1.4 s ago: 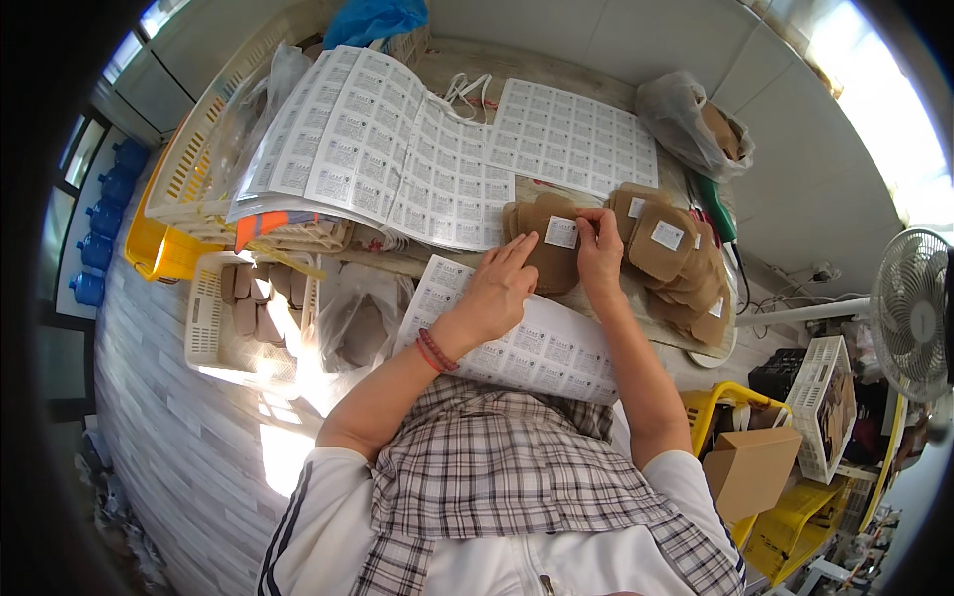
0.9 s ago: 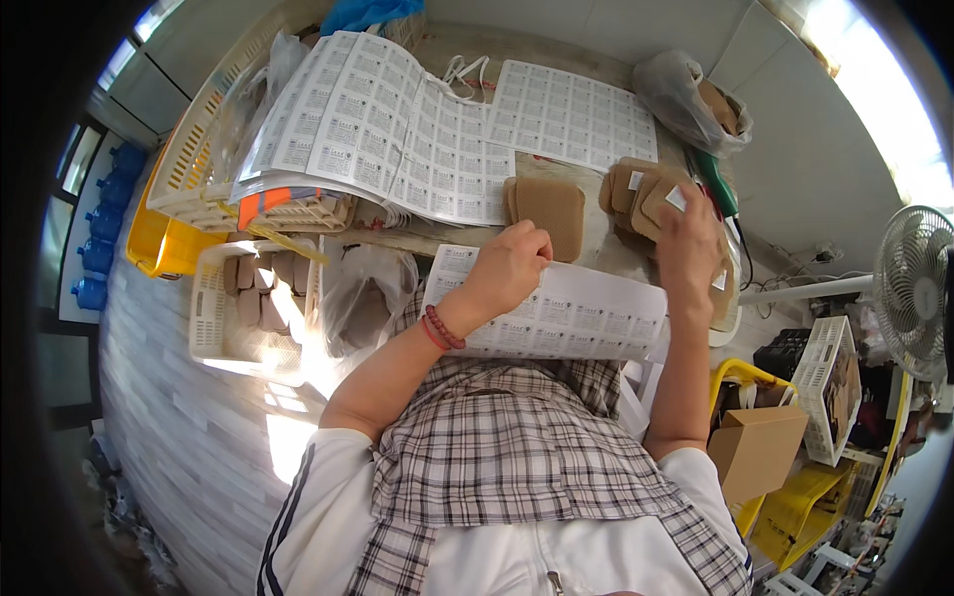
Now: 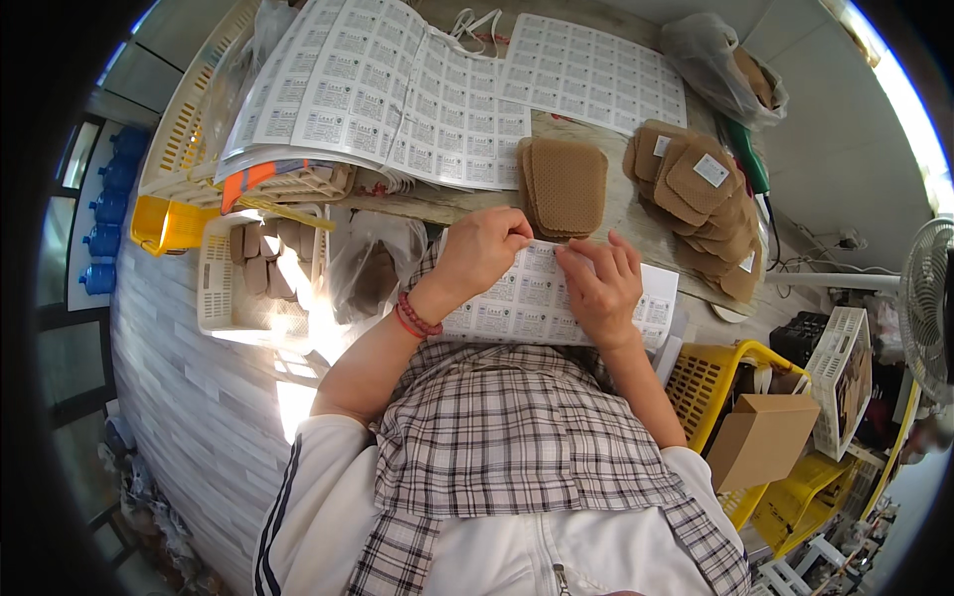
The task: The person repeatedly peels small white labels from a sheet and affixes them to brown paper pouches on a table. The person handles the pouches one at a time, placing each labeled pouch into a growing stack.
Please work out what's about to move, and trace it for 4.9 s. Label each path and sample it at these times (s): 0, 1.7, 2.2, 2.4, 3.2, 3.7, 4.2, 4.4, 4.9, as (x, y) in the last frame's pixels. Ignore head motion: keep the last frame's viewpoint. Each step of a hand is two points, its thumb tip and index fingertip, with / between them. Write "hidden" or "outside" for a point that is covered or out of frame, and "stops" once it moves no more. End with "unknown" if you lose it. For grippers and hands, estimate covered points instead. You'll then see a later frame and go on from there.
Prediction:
white label sheet: (549, 295) (556, 283) (551, 287) (554, 288) (571, 287) (566, 301) (561, 299) stops
brown paper pouch: (568, 186) (568, 186) (568, 186) (568, 186) (678, 168) (689, 173) stops
small white label: (546, 250) (572, 182) (567, 184) (569, 182) (688, 157) (692, 168) stops
left hand: (525, 240)/(521, 235) (537, 225)/(537, 225) (537, 231)/(540, 229) (537, 230)/(540, 229) (541, 225)/(539, 226) (525, 240)/(523, 237) (518, 237)/(515, 236) (520, 236)/(514, 236) (513, 229)/(510, 231)
right hand: (572, 263)/(565, 253) (589, 172)/(593, 169) (590, 170)/(594, 148) (596, 163)/(600, 147) (721, 153)/(728, 146) (561, 257)/(565, 243) (561, 256)/(558, 248) (557, 256)/(556, 251) (558, 250)/(562, 233)

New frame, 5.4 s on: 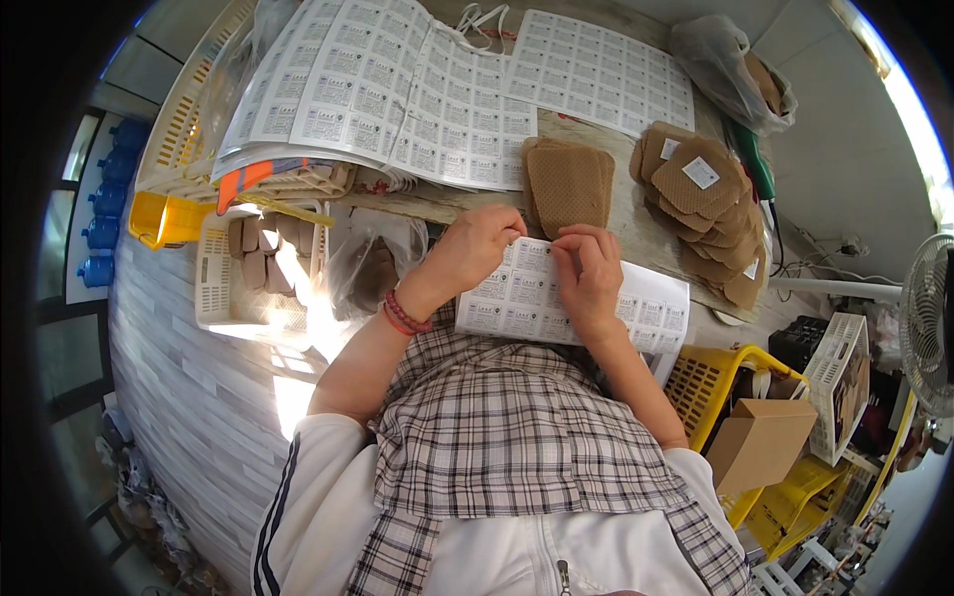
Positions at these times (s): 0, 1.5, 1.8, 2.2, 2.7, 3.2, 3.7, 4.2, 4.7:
white label sheet: (558, 298) (572, 301) (573, 302) (569, 301) (567, 304) (564, 307) (568, 309) (573, 312) (578, 322)
brown paper pouch: (571, 188) (571, 188) (571, 188) (571, 188) (571, 188) (571, 188) (578, 191) (703, 183) (703, 183)
small white label: (537, 252) (573, 188) (573, 187) (574, 182) (569, 188) (571, 188) (585, 184) (705, 178) (705, 178)
left hand: (517, 233)/(516, 232) (547, 235)/(549, 231) (547, 235)/(550, 229) (546, 235)/(548, 232) (547, 237)/(549, 230) (546, 237)/(541, 238) (542, 239)/(539, 240) (531, 252)/(531, 248) (496, 265)/(500, 265)
right hand: (558, 249)/(562, 245) (591, 174)/(595, 171) (590, 172)/(595, 170) (590, 172)/(594, 169) (584, 178)/(588, 166) (596, 177)/(602, 165) (618, 170)/(622, 168) (628, 221)/(646, 198) (534, 282)/(529, 271)

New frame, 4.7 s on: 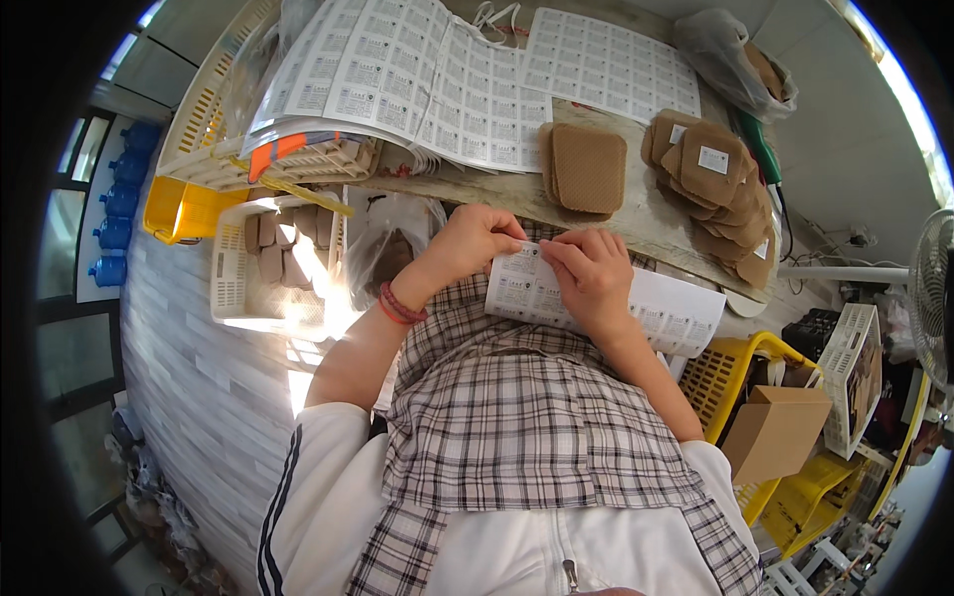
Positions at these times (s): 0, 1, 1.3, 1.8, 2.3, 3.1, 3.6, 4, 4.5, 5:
white label sheet: (596, 301) (611, 299) (605, 277) (605, 277) (605, 277) (605, 277) (605, 277) (605, 277) (574, 261) (517, 260)
brown paper pouch: (589, 168) (589, 168) (589, 168) (589, 168) (589, 168) (589, 168) (592, 169) (705, 153) (714, 160) (714, 160)
small white label: (528, 253) (534, 269) (608, 186) (593, 168) (591, 169) (588, 167) (595, 163) (709, 146) (717, 155) (717, 155)
left hand: (516, 244)/(520, 245) (534, 252)/(529, 249) (546, 217)/(547, 214) (554, 209)/(559, 204) (552, 208)/(557, 205) (553, 217)/(552, 216) (552, 213)/(547, 216) (551, 212)/(548, 212) (466, 220)/(463, 220) (396, 243)/(393, 216)
right hand: (554, 257)/(549, 247) (545, 276)/(546, 272) (625, 184)/(628, 186) (607, 161)/(611, 163) (606, 163)/(611, 163) (607, 162)/(616, 140) (620, 156)/(624, 153) (730, 150)/(748, 136) (680, 284)/(694, 250) (630, 274)/(634, 247)

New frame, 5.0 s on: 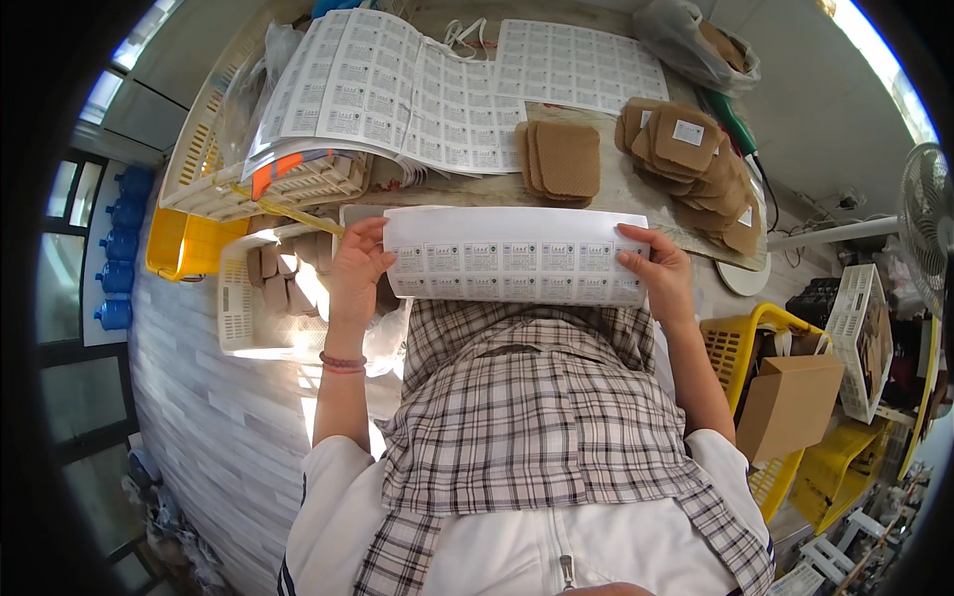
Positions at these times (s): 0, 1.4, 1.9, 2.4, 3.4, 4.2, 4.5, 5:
white label sheet: (510, 256) (538, 285) (502, 290) (476, 298) (484, 272) (475, 250) stops
small white label: hidden hidden hidden hidden (573, 244) (579, 163) stops
left hand: (393, 249)/(389, 224) (561, 269)/(549, 270) (416, 295)/(391, 297) (497, 271)/(492, 270) (546, 226)/(543, 228) (553, 208)/(553, 204) stops
right hand: (619, 256)/(620, 230) (582, 266)/(588, 260) (571, 283)/(579, 286) (571, 264)/(575, 260) (594, 251)/(592, 247) (590, 151)/(591, 152) stops

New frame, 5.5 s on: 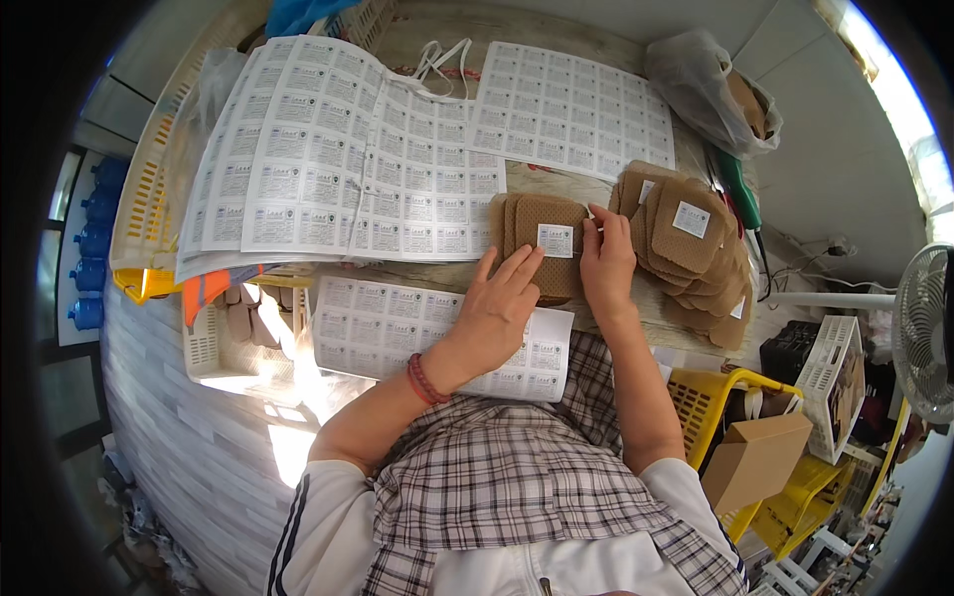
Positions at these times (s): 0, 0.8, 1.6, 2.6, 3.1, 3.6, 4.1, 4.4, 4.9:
white label sheet: (440, 334) (440, 334) (449, 349) (451, 329) (450, 330) (450, 330) (450, 330) (450, 330) (463, 328)
brown paper pouch: (550, 246) (558, 239) (692, 216) (692, 216) (692, 216) (692, 216) (692, 216) (692, 216) hidden
brown paper pouch: hidden hidden (547, 248) (547, 248) (547, 248) (547, 248) (547, 248) (545, 245) (666, 215)
small white label: (555, 240) (570, 227) (699, 212) (699, 212) (699, 212) (699, 212) (699, 212) (699, 212) hidden
small white label: hidden hidden (529, 319) (555, 242) (554, 237) (552, 240) (551, 239) (550, 237) (668, 206)
left hand: (527, 303)/(524, 306) (525, 303)/(519, 308) (500, 307)/(498, 303) (517, 295)/(515, 292) (514, 296)/(515, 293) (515, 297)/(516, 297) (516, 298)/(513, 302) (518, 301)/(513, 305) (525, 293)/(522, 292)
right hand: (583, 224)/(592, 205) (593, 221)/(600, 212) (553, 320)/(554, 308) (578, 237)/(578, 238) (573, 230)/(575, 230) (570, 232)/(574, 228) (579, 227)/(586, 215) (583, 229)/(593, 220) (651, 245)/(668, 226)

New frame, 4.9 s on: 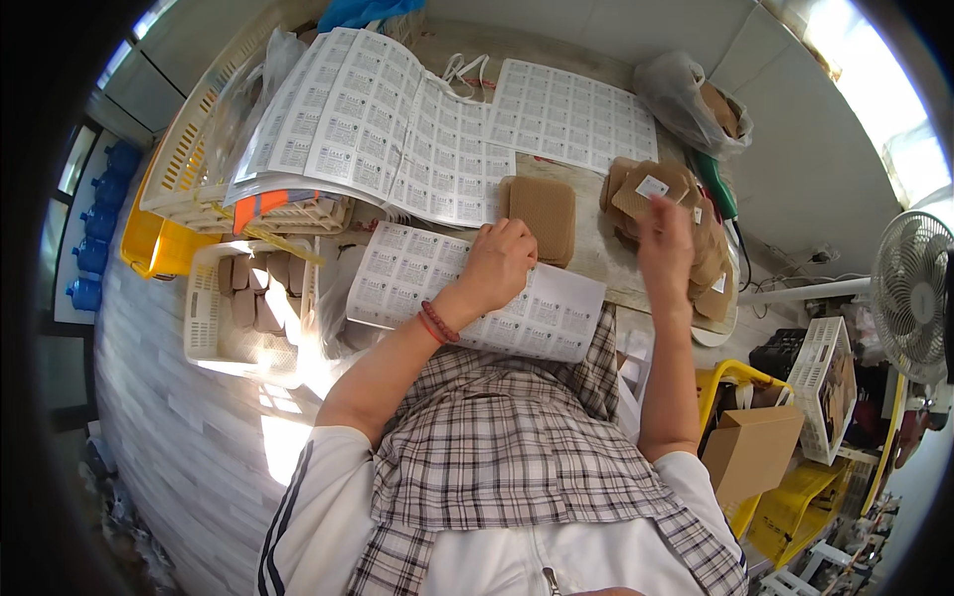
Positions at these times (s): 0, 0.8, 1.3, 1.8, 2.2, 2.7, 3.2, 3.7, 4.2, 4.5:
white label sheet: (474, 292) (473, 315) (479, 301) (480, 300) (480, 300) (479, 301) (479, 303) (482, 305) (495, 296) (515, 306)
brown paper pouch: (543, 219) (543, 219) (543, 219) (543, 219) (543, 219) (543, 219) (543, 219) (548, 222) (655, 198) (653, 198)
small white label: hidden (523, 287) (567, 233) (545, 216) (545, 214) (542, 217) (544, 217) (554, 215) (658, 193) (659, 194)
left hand: (531, 262)/(528, 262) (499, 267)/(496, 265) (508, 261)/(508, 261) (517, 264)/(520, 259) (516, 262)/(519, 260) (518, 265)/(519, 264) (520, 265)/(517, 268) (519, 268)/(515, 269) (526, 253)/(524, 253) (530, 258)/(524, 255)
right hand: (639, 219)/(652, 203) (546, 289)/(546, 283) (585, 232)/(586, 234) (562, 208)/(565, 209) (561, 207)/(565, 206) (557, 211)/(563, 207) (563, 212)/(567, 197) (580, 208)/(584, 201) (647, 214)/(663, 192) (559, 272)/(562, 262)

